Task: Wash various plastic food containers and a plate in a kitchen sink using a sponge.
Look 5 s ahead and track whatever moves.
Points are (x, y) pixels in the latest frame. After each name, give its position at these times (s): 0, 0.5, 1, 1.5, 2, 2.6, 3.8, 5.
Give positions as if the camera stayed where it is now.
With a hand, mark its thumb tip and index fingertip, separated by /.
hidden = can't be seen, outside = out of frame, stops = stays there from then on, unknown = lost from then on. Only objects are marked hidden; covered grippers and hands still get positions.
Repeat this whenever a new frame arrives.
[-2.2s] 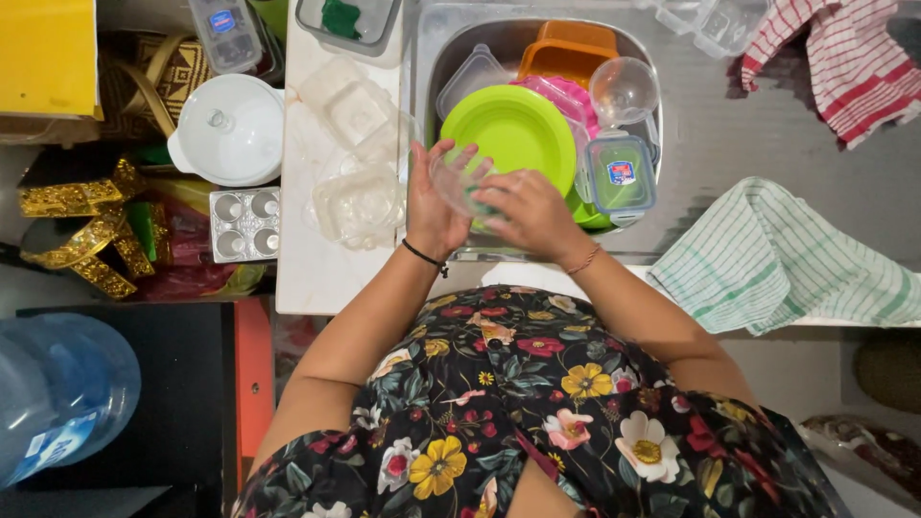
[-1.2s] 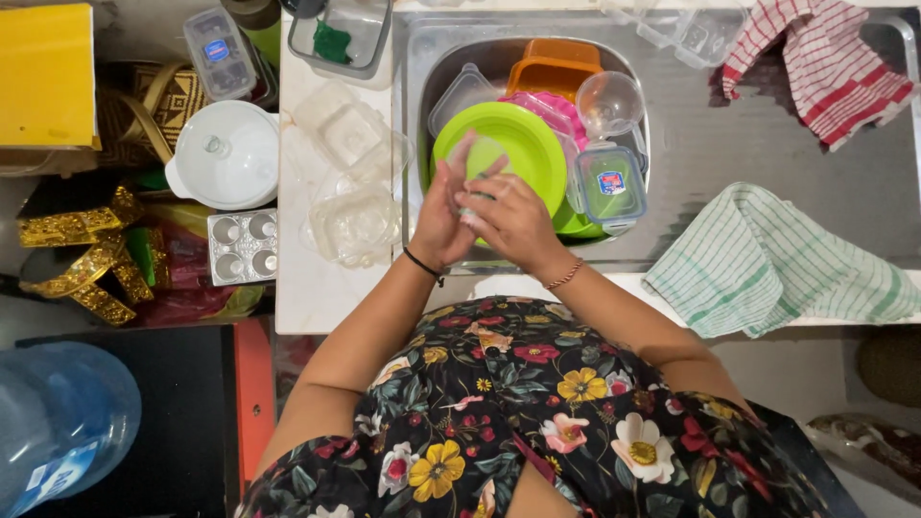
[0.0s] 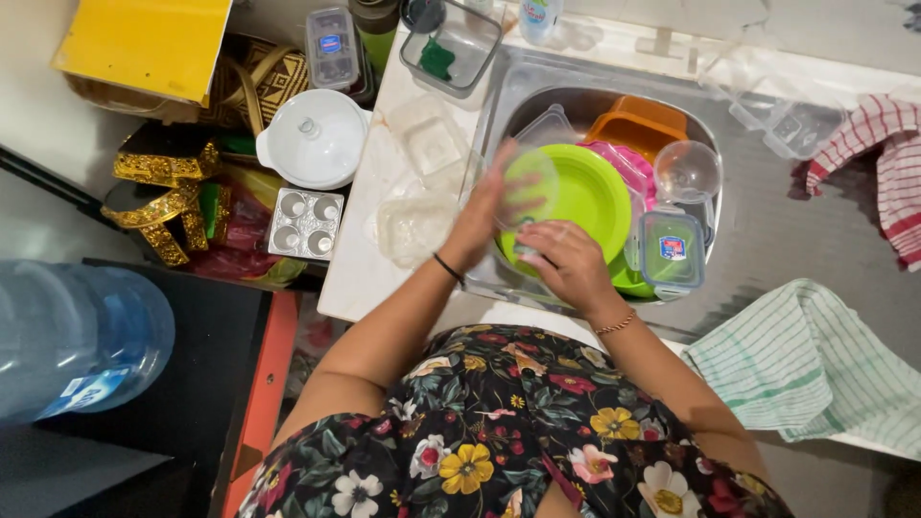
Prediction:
green and yellow sponge: (527, 240) (616, 226) (656, 228) (659, 239) (663, 236) (679, 176) (776, 186) (538, 213)
round clear plastic lid: (524, 187) (410, 127) (449, 131) stops
large clear rectangular container: (625, 173) (625, 173) (625, 173) (625, 173) (625, 173) (658, 159) (725, 141) (561, 201)
left hand: (493, 171)/(506, 143) (410, 121)/(388, 100) (443, 132)/(424, 101) (460, 275)/(460, 282) (423, 245)/(417, 239) (457, 269)/(461, 278) (483, 274)/(486, 280) (525, 190)/(560, 167)
right hand: (528, 251)/(526, 234) (605, 230)/(609, 210) (655, 227)/(657, 210) (651, 233)/(655, 218) (656, 233)/(667, 207) (664, 179)/(684, 167) (745, 177)/(765, 173) (547, 232)/(543, 198)

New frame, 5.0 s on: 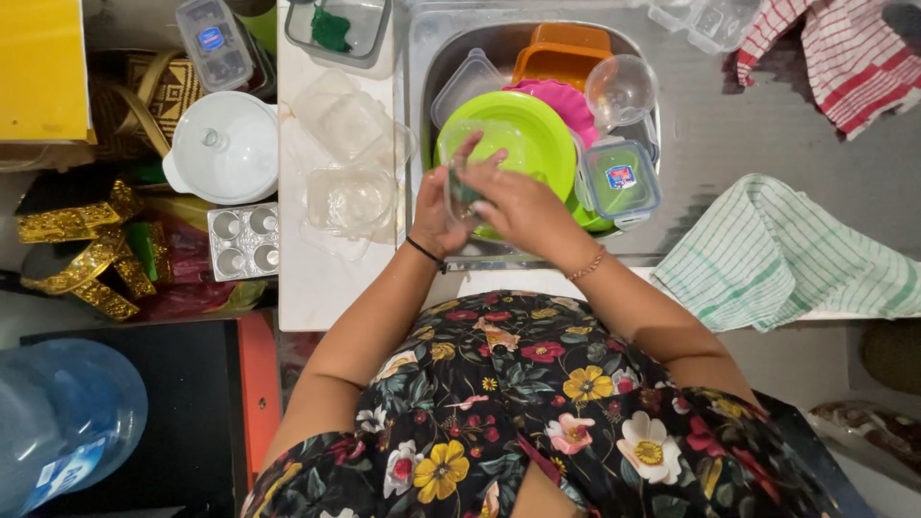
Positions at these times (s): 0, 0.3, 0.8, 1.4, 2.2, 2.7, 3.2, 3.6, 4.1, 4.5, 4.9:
green and yellow sponge: (465, 190) (470, 172) (481, 190) (472, 185) (537, 196) (498, 172) (520, 150) (510, 157) (474, 193) (488, 202) (501, 186)
large clear rectangular container: (482, 173) (480, 183) (478, 181) (483, 188) (487, 194) (492, 180) (490, 181) (473, 167) (489, 178) (463, 169) (457, 167)
left hand: (447, 169)/(481, 136) (450, 173)/(485, 143) (441, 172)/(474, 136) (450, 185)/(483, 170) (439, 169)/(458, 167) (463, 175)/(476, 187) (456, 173)/(470, 185) (420, 156)/(440, 170) (440, 170)/(453, 177) (406, 170)/(425, 177) (396, 169)/(417, 175)
right hand: (479, 206)/(466, 173) (476, 186)/(469, 166) (485, 191)/(484, 178) (472, 192)/(470, 176) (529, 209)/(523, 183) (503, 196)/(494, 170) (511, 174)/(502, 148) (502, 196)/(489, 175) (482, 214)/(464, 195) (495, 226)/(476, 207) (506, 219)/(484, 202)

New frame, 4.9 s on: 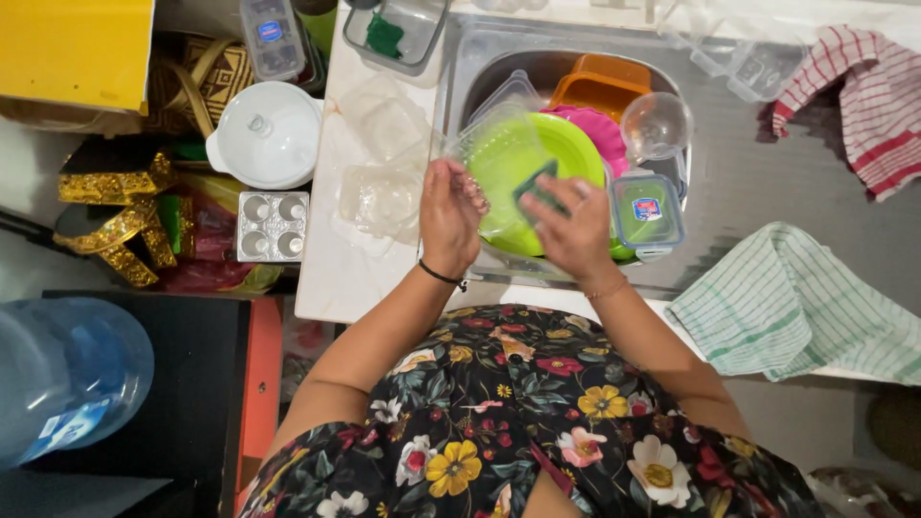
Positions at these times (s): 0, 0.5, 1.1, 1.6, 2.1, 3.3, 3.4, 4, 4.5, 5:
green and yellow sponge: (538, 191) (567, 170) (549, 172) (521, 186) (519, 195) (554, 169) (521, 201) (507, 196) (524, 211) (624, 186)
large clear rectangular container: (497, 167) (515, 172) (528, 191) (536, 176) (519, 166) (500, 157) (498, 150) (513, 169) (481, 151) (386, 130)
left hand: (437, 161)/(456, 170) (436, 163)/(454, 174) (482, 182)/(495, 199) (488, 174)/(500, 185) (455, 155)/(472, 170) (427, 152)/(442, 165) (430, 153)/(444, 164) (454, 168)/(469, 182) (439, 161)/(437, 156) (408, 156)/(408, 151)
right hand: (537, 225)/(519, 205) (558, 195)/(559, 164) (535, 213)/(528, 185) (528, 213)/(519, 186) (517, 221)/(499, 205) (543, 201)/(535, 174) (526, 218)/(513, 200) (510, 217)/(498, 194) (532, 241)/(511, 225) (613, 207)/(614, 183)

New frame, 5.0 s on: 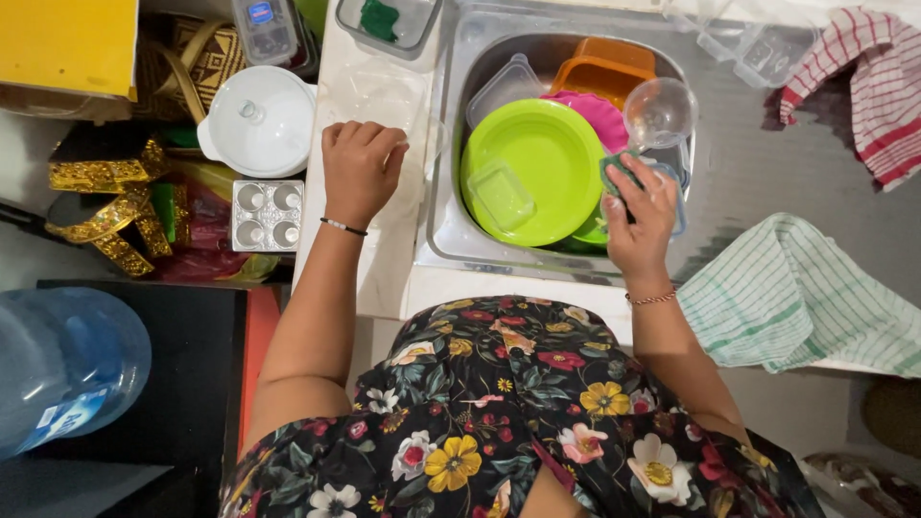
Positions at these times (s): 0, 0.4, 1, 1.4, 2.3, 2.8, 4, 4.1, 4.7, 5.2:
green and yellow sponge: (620, 176) (620, 179) (632, 198) (613, 201) (490, 183) (488, 177) (491, 213) (487, 187) (492, 174) (489, 171)
large clear rectangular container: (377, 115) (302, 112) stops
small clear rectangular container: (501, 197) (501, 197) (503, 173) (478, 181) (504, 167) (478, 184) (466, 165) (477, 174) (492, 199) (490, 191)
left hand: (402, 145)/(401, 140) (411, 165)/(402, 137) (485, 156)/(489, 136) (458, 143)/(459, 141) (439, 161)/(478, 140) (465, 191)/(485, 126) (439, 158)/(434, 114) (440, 150)/(458, 125) (460, 156)/(495, 159) (457, 159)/(494, 155)
right hand: (610, 197)/(610, 172) (613, 196)/(614, 172) (662, 179)/(634, 163) (627, 179)/(613, 166) (483, 210)/(485, 187) (495, 193)/(494, 182) (491, 225)/(477, 204) (511, 216)/(488, 203) (497, 207)/(477, 191) (485, 196)/(477, 181)

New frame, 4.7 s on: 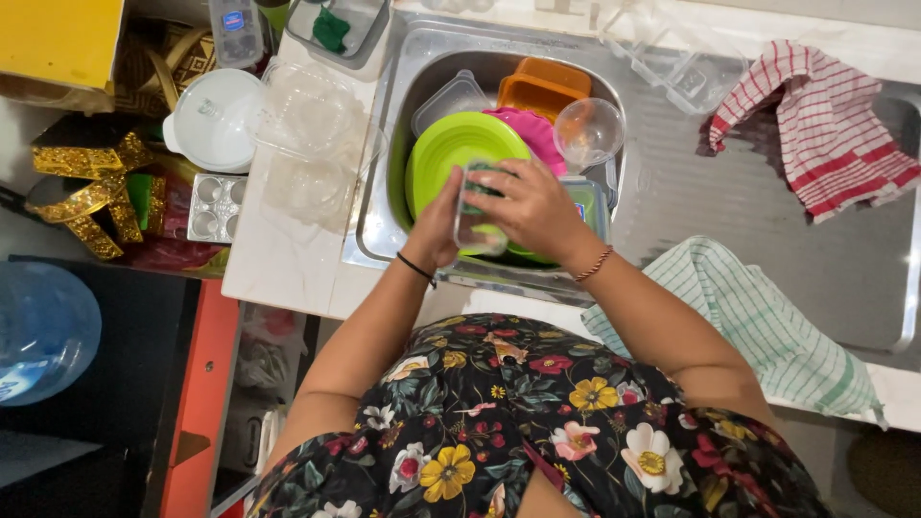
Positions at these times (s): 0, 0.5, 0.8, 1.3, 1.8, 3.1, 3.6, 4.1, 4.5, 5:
green and yellow sponge: (484, 184) (480, 181) (474, 201) (473, 213) (494, 174) (478, 216) (507, 214) (496, 188) (503, 180) (494, 190)
small clear rectangular container: (481, 210) (479, 203) (474, 195) (477, 193) (466, 198) (469, 179) (470, 198) (500, 171) (501, 168) (485, 157)
left hand: (451, 167)/(484, 172) (448, 170)/(483, 169) (436, 164)/(470, 153) (437, 168)/(468, 152) (441, 160)/(467, 151) (453, 172)/(462, 144) (439, 172)/(447, 150) (472, 183)/(479, 192) (473, 188)/(479, 197) (440, 169)/(450, 176)
right hand: (488, 217)/(469, 200) (476, 205)/(469, 191) (472, 234)/(464, 223) (469, 234)/(463, 222) (493, 204)/(476, 188) (478, 215)/(473, 211) (502, 221)/(499, 212) (497, 193)/(495, 178) (496, 200)/(492, 180) (487, 215)/(472, 204)

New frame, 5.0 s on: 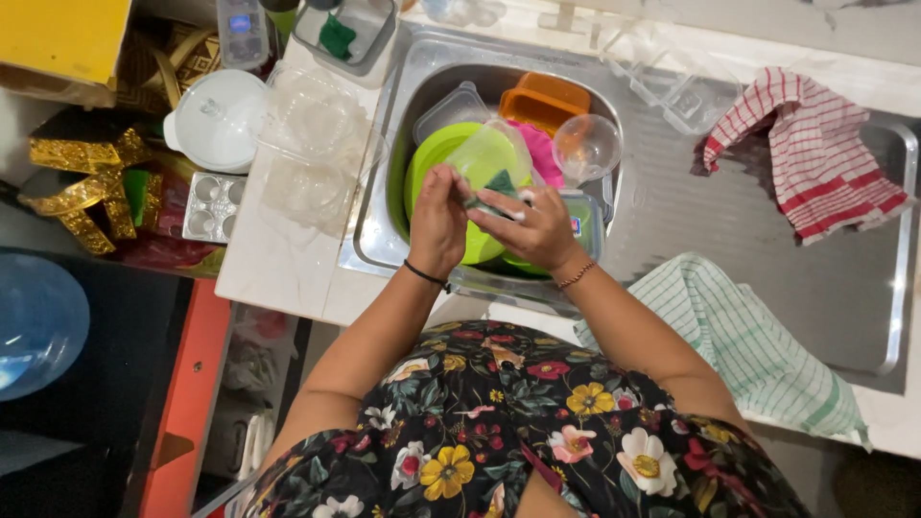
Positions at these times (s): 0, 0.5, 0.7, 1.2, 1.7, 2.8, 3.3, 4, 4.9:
green and yellow sponge: (498, 194) (542, 153) (513, 178) (529, 159) (516, 180) (508, 173) (496, 181) (496, 196) (498, 188)
small clear rectangular container: (489, 161) (485, 166) (487, 163) (476, 158) (485, 157) (490, 184) (490, 173) stops
left hand: (444, 171)/(454, 178) (445, 172)/(455, 178) (447, 174)/(458, 179) (433, 167)/(444, 177) (435, 169)/(442, 181) (455, 183)/(463, 197) (459, 181)/(470, 194) (434, 174)/(444, 182) (438, 177)/(449, 185)
right hand: (490, 218)/(476, 207) (506, 193)/(501, 169) (499, 199)/(495, 175) (494, 204)/(487, 180) (497, 206)/(490, 185) (493, 200)/(487, 170) (479, 208)/(473, 179) (482, 225)/(474, 201) (482, 213)/(477, 189)

